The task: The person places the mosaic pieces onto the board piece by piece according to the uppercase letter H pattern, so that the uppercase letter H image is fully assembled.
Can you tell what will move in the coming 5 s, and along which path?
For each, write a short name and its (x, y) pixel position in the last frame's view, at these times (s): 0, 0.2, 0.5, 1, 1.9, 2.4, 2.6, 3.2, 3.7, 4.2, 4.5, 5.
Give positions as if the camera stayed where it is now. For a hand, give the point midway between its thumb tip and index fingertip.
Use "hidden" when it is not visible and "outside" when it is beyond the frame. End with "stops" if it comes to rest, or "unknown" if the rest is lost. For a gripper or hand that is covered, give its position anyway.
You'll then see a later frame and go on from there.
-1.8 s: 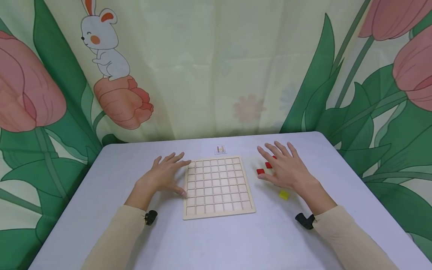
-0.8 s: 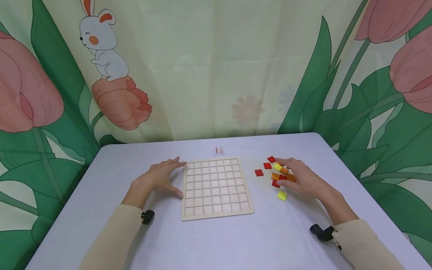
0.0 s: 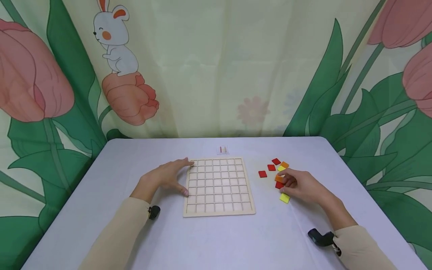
red square mosaic tile: (279, 185) (279, 185) (279, 185) (278, 184) (275, 177) (261, 170) (253, 167) (234, 165) (222, 162) (213, 161) (211, 162) (208, 164)
right hand: (282, 185) (281, 186) (280, 186) (280, 186) (276, 179) (264, 173) (255, 170) (235, 168) (223, 164) (215, 162) (212, 163) (210, 165)

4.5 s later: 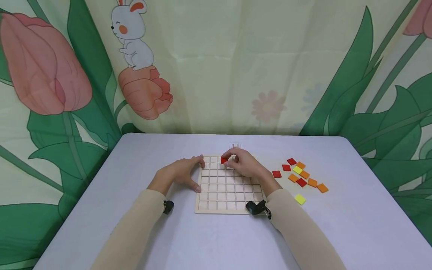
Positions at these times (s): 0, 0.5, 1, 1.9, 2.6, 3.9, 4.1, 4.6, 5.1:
right hand: (225, 162) (223, 163) (223, 164) (238, 157) (253, 153) (279, 160) (283, 161) (290, 166) (285, 164)

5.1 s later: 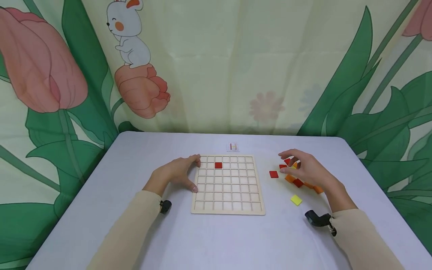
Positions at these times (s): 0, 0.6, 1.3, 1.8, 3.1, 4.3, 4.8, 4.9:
red square mosaic tile: (274, 174) (274, 174) (273, 175) (272, 164) (242, 160) (219, 168) (218, 172) (218, 172)
right hand: (282, 164) (275, 171) (275, 175) (273, 166) (242, 162) (220, 169) stops

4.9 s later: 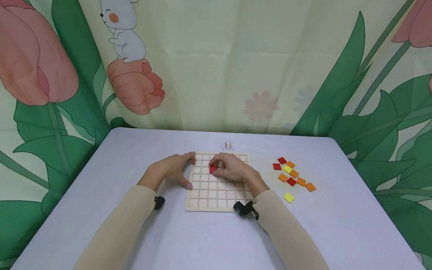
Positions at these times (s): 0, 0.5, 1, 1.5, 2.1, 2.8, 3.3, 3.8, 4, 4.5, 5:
right hand: (213, 170) (214, 170) (223, 167) (247, 166) (268, 165) (289, 166) (294, 175) (296, 179) (295, 181) (292, 183) (291, 174)

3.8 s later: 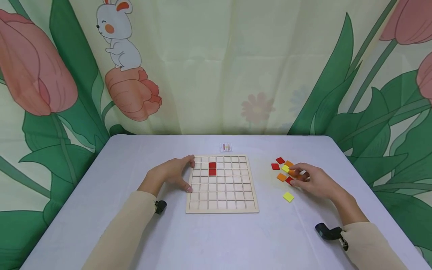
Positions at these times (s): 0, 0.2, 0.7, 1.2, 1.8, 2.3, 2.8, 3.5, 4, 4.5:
red square mosaic tile: (290, 180) (290, 180) (289, 180) (287, 172) (275, 167) (262, 164) (244, 163) (224, 165) (215, 171) (212, 175)
right hand: (293, 178) (292, 179) (290, 181) (288, 173) (276, 169) (263, 166) (245, 164) (225, 167) (216, 172) (211, 177)

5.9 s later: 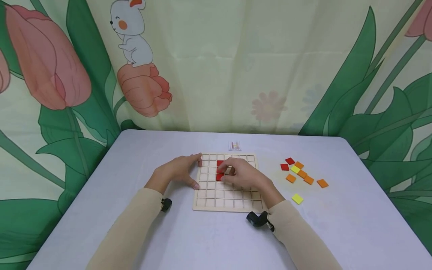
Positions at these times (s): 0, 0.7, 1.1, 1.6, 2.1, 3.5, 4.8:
red square mosaic tile: (285, 167) (285, 167) (285, 167) (285, 167) (285, 167) (284, 166) (276, 163)
right hand: (222, 176) (240, 170) (255, 170) (276, 166) (290, 169) (287, 165) (278, 164)

